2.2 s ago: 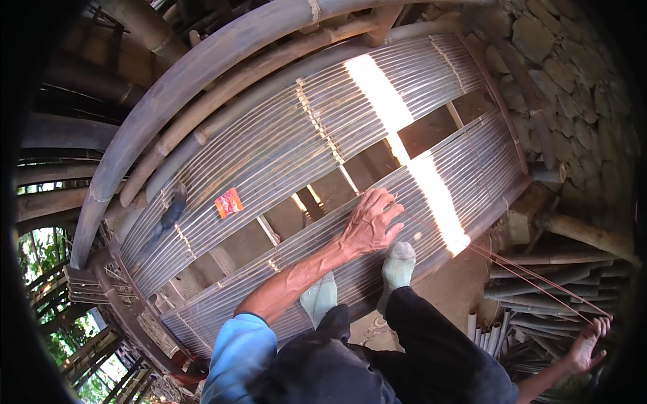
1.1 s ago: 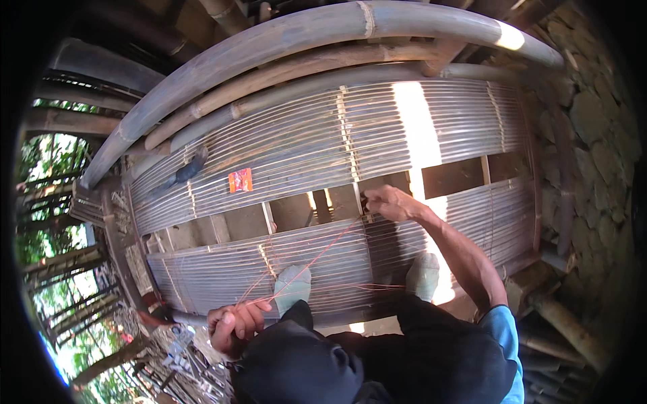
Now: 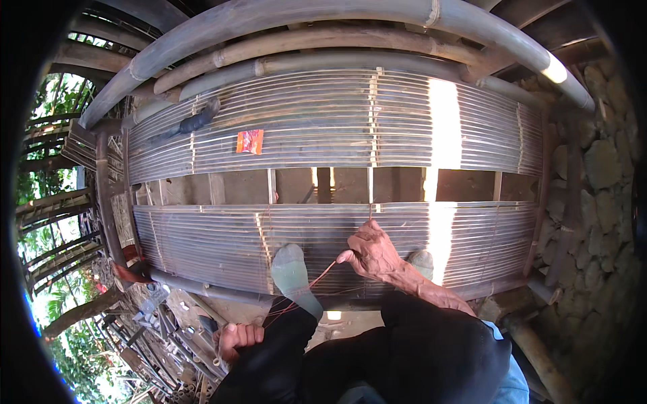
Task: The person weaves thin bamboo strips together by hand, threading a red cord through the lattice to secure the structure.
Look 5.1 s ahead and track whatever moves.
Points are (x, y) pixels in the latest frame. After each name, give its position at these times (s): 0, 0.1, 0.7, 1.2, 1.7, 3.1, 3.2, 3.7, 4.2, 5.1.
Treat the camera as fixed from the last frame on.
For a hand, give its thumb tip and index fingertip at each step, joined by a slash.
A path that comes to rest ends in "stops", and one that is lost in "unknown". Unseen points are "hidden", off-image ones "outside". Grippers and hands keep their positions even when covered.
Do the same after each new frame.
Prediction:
red cord: (321, 276) (319, 271) (315, 252) (254, 290) hidden hidden hidden hidden hidden hidden
red cord: hidden hidden hidden hidden hidden (541, 183) (522, 186) (484, 194) (489, 183) (519, 325)
left hand: (226, 324)/(234, 347) (217, 320)/(230, 343) (192, 336)/(202, 341) (181, 359)/(177, 344) (168, 267)/(167, 264) (510, 215)/(506, 208) (500, 206)/(496, 205) (445, 185)/(441, 186) (474, 185)/(473, 190) (490, 207)/(499, 190)
right hand: (336, 260)/(356, 253) (335, 259)/(357, 255) (443, 196)/(445, 196) (461, 197)/(464, 195) (494, 216)/(506, 211) (539, 227)/(541, 218) (544, 228)/(546, 219) (520, 198)/(519, 190) (495, 197)/(492, 190) outside

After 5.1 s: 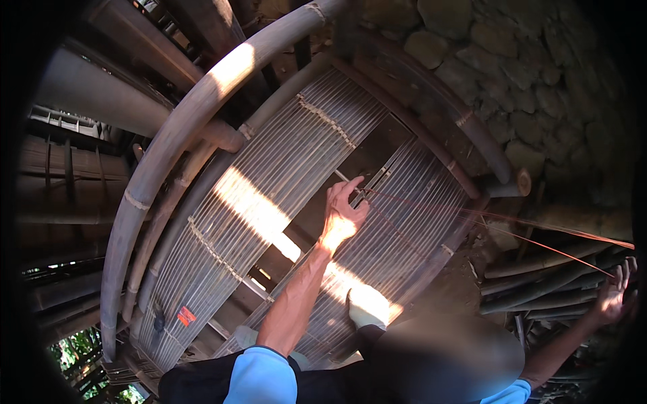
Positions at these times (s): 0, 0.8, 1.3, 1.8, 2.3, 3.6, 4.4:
red cord: (526, 230) (357, 203) (440, 225) (374, 205) (369, 202) (366, 207) (367, 209)
left hand: (362, 201)/(357, 179) (335, 199)/(339, 198) (345, 191)/(348, 191) (348, 193)/(352, 193) (355, 199)/(359, 201) unknown

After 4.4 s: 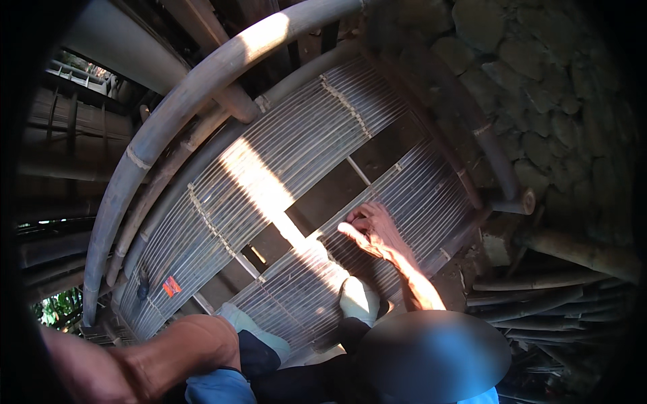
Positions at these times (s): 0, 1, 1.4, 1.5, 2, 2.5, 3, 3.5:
red cord: (370, 200) (373, 205) (373, 205) (373, 205) (368, 194) (390, 208) (343, 166) (353, 160)
right hand: (344, 226)/(356, 229) (382, 160)/(388, 152) (385, 166)/(392, 157) (377, 184)/(390, 170) (378, 201)/(385, 207) (394, 179)/(383, 163) (414, 144)/(412, 132) (364, 169)/(360, 164)

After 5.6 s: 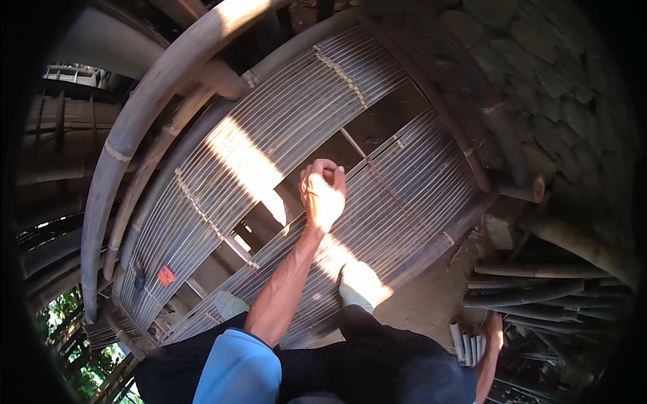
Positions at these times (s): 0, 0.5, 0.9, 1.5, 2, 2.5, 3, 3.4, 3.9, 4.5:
red cord: (409, 212) (378, 173) (377, 166) (376, 172) (379, 176) (377, 182) (345, 219) (326, 149) (349, 128) (358, 128)
thin bamboo strip: hidden hidden hidden hidden (273, 187) (283, 214) (269, 226) (269, 226) (269, 226) hidden
left hand: (340, 167)/(336, 167) (354, 173)/(354, 166) (361, 167)/(366, 165) (360, 169)/(363, 163) (314, 155)/(314, 150) (340, 173)/(340, 175) (349, 165)/(353, 169) (254, 165)/(265, 167) (343, 149)/(343, 153) (354, 124)/(362, 131)
right hand: (477, 325)/(488, 315) (381, 184)/(391, 179) (407, 160)/(400, 173) (402, 169)/(391, 192) (413, 188)/(402, 212) (397, 196)/(386, 214) (344, 264)/(370, 255) (374, 179)/(379, 171) (371, 138)/(356, 127) (366, 137)/(368, 102)

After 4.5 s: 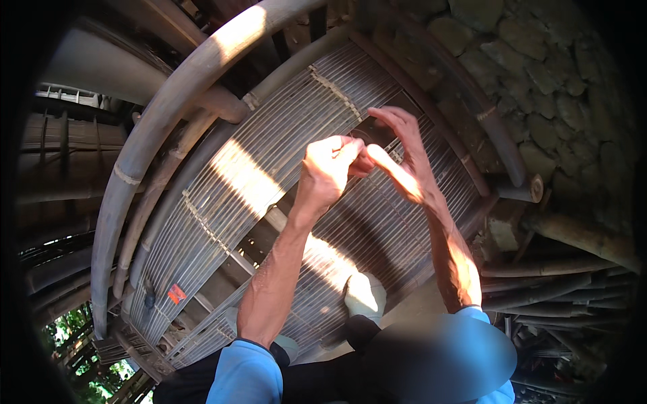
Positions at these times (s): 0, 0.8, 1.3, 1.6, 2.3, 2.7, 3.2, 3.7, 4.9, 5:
red cord: hidden hidden hidden hidden (269, 281) (221, 328) (264, 255) (259, 277) (266, 304) (263, 307)
red cord: (362, 147) (476, 212) (385, 191) hidden hidden hidden hidden hidden hidden hidden
thin bamboo strip: hidden hidden hidden (229, 298) (209, 291) stops
left hand: (357, 143)/(365, 149) (376, 160)/(377, 168) (224, 207)/(210, 208) (203, 340)/(195, 343) (264, 293)/(263, 293) (180, 366)/(178, 362) (253, 269)/(246, 266) (242, 281)/(232, 255) (230, 350)/(224, 351) (235, 332)/(229, 334)
right hand: (370, 156)/(371, 122) (540, 319)/(535, 317) (389, 217)/(389, 213) (277, 254)/(278, 249) (273, 263)/(287, 257) (273, 260)/(276, 248) (274, 253)/(268, 240) (263, 268)/(263, 272) (278, 256)/(288, 252) (277, 257)/(286, 252)

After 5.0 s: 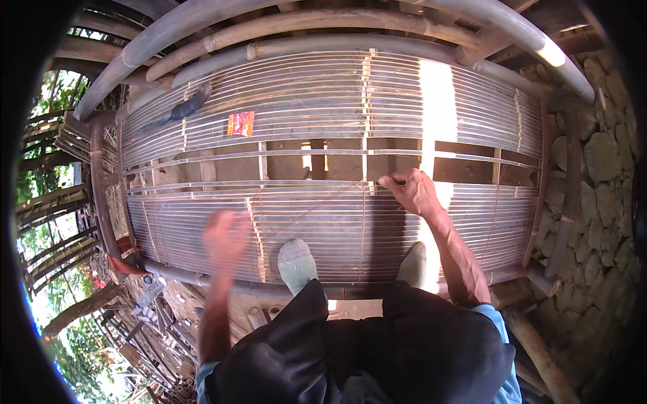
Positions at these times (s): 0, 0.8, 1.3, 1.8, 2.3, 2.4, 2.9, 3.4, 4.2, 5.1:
red cord: (308, 213) (347, 204) (329, 225) (321, 242) (330, 169) (349, 165) (362, 159) (361, 159) hidden hidden
thin bamboo strip: (323, 151) (323, 151) (323, 151) (323, 151) (312, 171) (325, 177) (290, 178) (290, 178) (290, 178) (277, 185)
left hand: (252, 218)/(240, 215) (330, 226)/(327, 228) (291, 235)/(294, 264) (296, 246)/(294, 270) (285, 150)/(297, 140) (322, 147)/(328, 142) (350, 156)/(350, 154) (332, 160)/(339, 138) (173, 309)/(160, 293) (254, 221)/(253, 224)
right hand: (383, 179)/(389, 182) (375, 180)/(369, 176) (344, 206)/(351, 189) (327, 237)/(340, 229) (379, 171)/(396, 178) (384, 171)/(400, 172) (375, 159)/(371, 150) (385, 162)/(386, 163) (318, 152)/(323, 145) (281, 182)/(292, 185)

